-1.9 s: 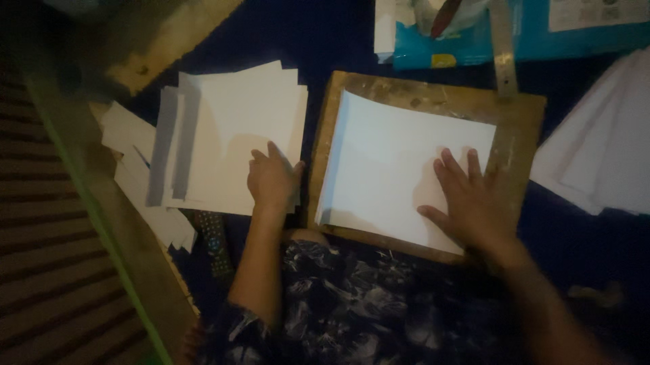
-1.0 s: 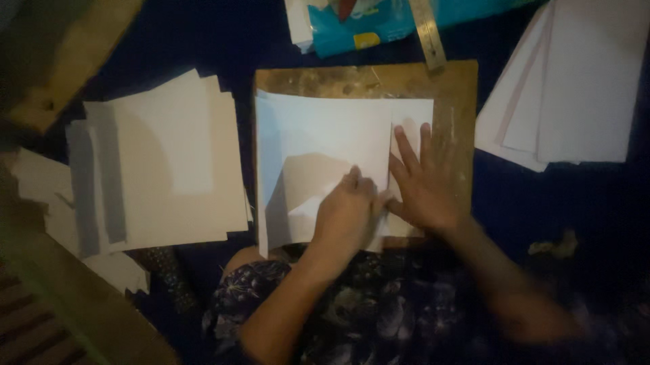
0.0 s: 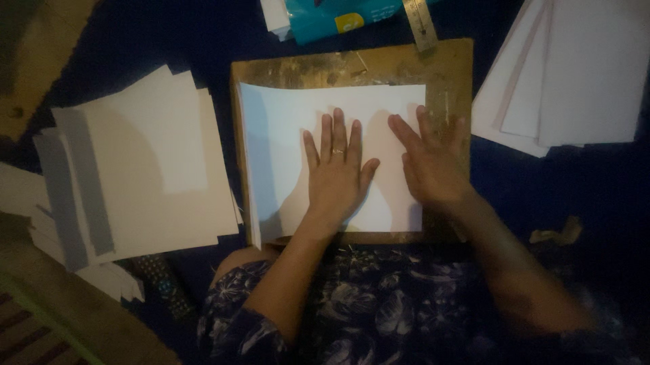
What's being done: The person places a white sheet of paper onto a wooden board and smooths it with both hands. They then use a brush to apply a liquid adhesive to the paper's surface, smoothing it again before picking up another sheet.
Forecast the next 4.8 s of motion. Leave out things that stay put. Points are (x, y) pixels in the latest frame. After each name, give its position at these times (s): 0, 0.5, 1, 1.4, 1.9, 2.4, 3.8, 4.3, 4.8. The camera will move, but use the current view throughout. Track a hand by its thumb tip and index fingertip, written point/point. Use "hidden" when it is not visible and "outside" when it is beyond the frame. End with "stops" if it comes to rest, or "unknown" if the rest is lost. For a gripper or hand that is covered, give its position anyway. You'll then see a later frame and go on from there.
right hand: (407, 156)/(396, 117) (425, 130)/(428, 90) (401, 146)/(396, 116) (400, 146)/(395, 117) (400, 148)/(395, 118) (400, 148)/(394, 119) (394, 153)/(395, 118) (399, 149)/(397, 117) (398, 149)/(397, 116)

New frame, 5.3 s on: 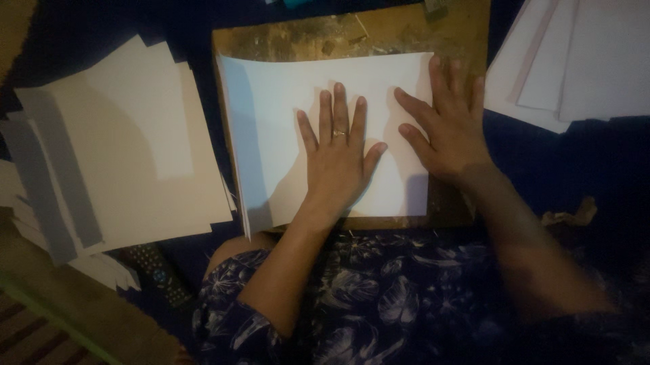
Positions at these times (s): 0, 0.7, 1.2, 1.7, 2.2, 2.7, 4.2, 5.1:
white paper sheet with gray edge strip: (328, 139) (329, 138) (329, 138) (329, 137) (329, 137) (331, 139) (398, 111) (398, 111)
white paper sheet with gray edge strip: (114, 142) (114, 142) (114, 142) (114, 142) (114, 142) (114, 142) (118, 155) (260, 146)
left hand: (384, 146)/(359, 99) (385, 145)/(360, 98) (385, 144)/(360, 97) (384, 145)/(360, 97) (384, 145)/(359, 98) (384, 145)/(360, 98) (229, 179)/(171, 160) (342, 184)/(337, 173)
right hand: (402, 128)/(400, 93) (403, 127)/(400, 92) (402, 128)/(400, 91) (401, 126)/(400, 90) (402, 126)/(399, 91) (402, 127)/(399, 92) (356, 185)/(353, 129) (359, 188)/(360, 130)

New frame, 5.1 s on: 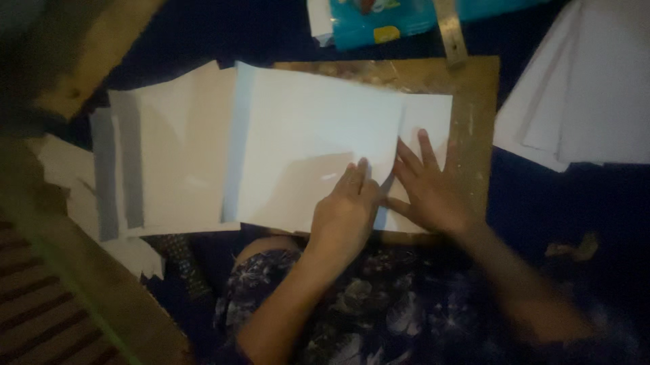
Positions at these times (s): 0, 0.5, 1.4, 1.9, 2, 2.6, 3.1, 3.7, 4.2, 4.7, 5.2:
white paper sheet with gray edge strip: (310, 152) (330, 159) (359, 159) stops
left hand: (372, 196)/(369, 186) (380, 170)/(361, 133) (391, 173)/(373, 132) (392, 173)/(374, 132) (392, 173)/(374, 132) (395, 173)/(376, 134) (396, 173)/(377, 133) (395, 173)/(376, 133) (395, 173)/(376, 133) (396, 173)/(377, 133) (370, 157)/(363, 129)
right hand: (383, 205)/(388, 151) (390, 204)/(393, 157) (429, 154)/(430, 116) (426, 148)/(428, 115) (420, 150)/(423, 116) (416, 152)/(417, 120) (416, 153)/(416, 121) (417, 152)/(417, 121) (417, 151)/(417, 121) (418, 152)/(417, 121) (377, 199)/(388, 146)

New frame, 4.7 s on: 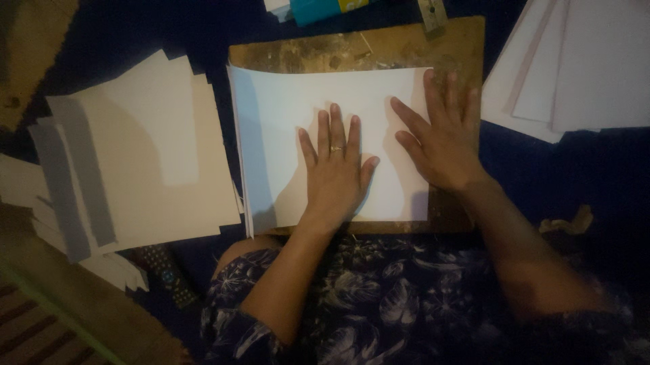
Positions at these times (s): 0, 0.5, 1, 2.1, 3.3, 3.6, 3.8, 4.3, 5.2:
white paper sheet with gray edge strip: (132, 149) (132, 149) (130, 156) (288, 153) (325, 148) stops
left hand: (376, 158)/(353, 117) (346, 145)/(337, 115) (235, 168)/(185, 148) (354, 146)/(328, 116) (366, 154)/(343, 111) stops
right hand: (398, 134)/(395, 101) (359, 188)/(366, 130) (359, 189)/(367, 133) (367, 189)/(368, 133) (391, 144)/(384, 108) (392, 139)/(384, 107) (393, 139)/(384, 108) (392, 141)/(383, 108) (418, 121)/(421, 78)

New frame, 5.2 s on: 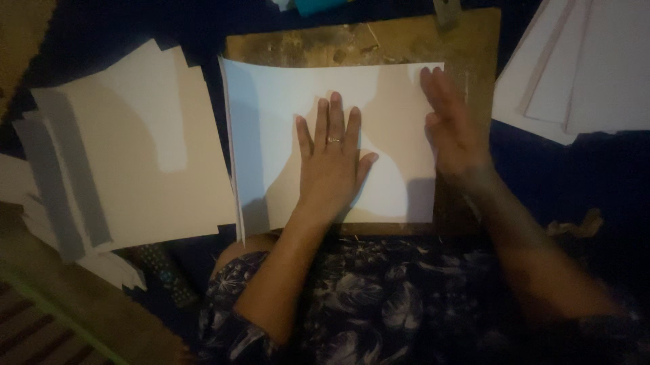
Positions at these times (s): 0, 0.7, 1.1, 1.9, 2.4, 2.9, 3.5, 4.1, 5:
white paper sheet with gray edge strip: (124, 142) (124, 142) (124, 142) (124, 142) (124, 142) (124, 142) (124, 142) (128, 158) (122, 148)
left hand: (375, 156)/(352, 109) (376, 156)/(353, 107) (376, 155)/(353, 109) (377, 155)/(352, 110) (372, 153)/(353, 110) (213, 157)/(178, 143) (235, 181)/(181, 159) (232, 173)/(182, 159) (226, 210)/(193, 177)
right hand: (432, 120)/(436, 73) (406, 132)/(395, 96) (385, 163)/(396, 114) (389, 166)/(396, 120) (378, 175)/(384, 121) (365, 199)/(369, 141) (363, 198)/(367, 140) stops

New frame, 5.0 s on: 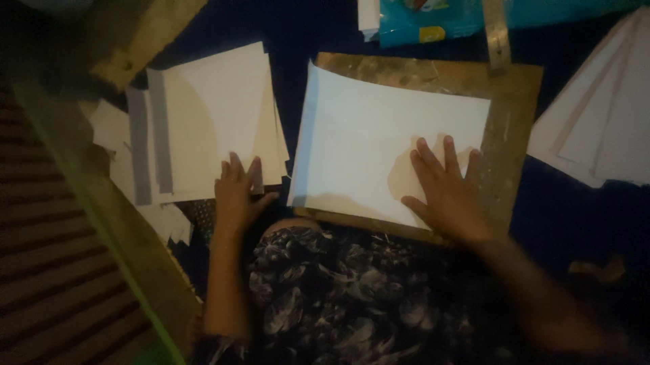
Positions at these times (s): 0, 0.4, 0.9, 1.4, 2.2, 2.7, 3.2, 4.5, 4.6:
white paper sheet with gray edge strip: (211, 120) (214, 124) (214, 120) (215, 120) (213, 122) (219, 112) (228, 114) (358, 153) (357, 149)
left hand: (276, 193)/(255, 158) (268, 185)/(254, 162) (251, 179)/(251, 163) (261, 175)/(257, 161) (290, 170)/(253, 145) (270, 160)/(263, 151) (268, 155)/(260, 157) (420, 190)/(411, 174) (415, 176)/(408, 146)

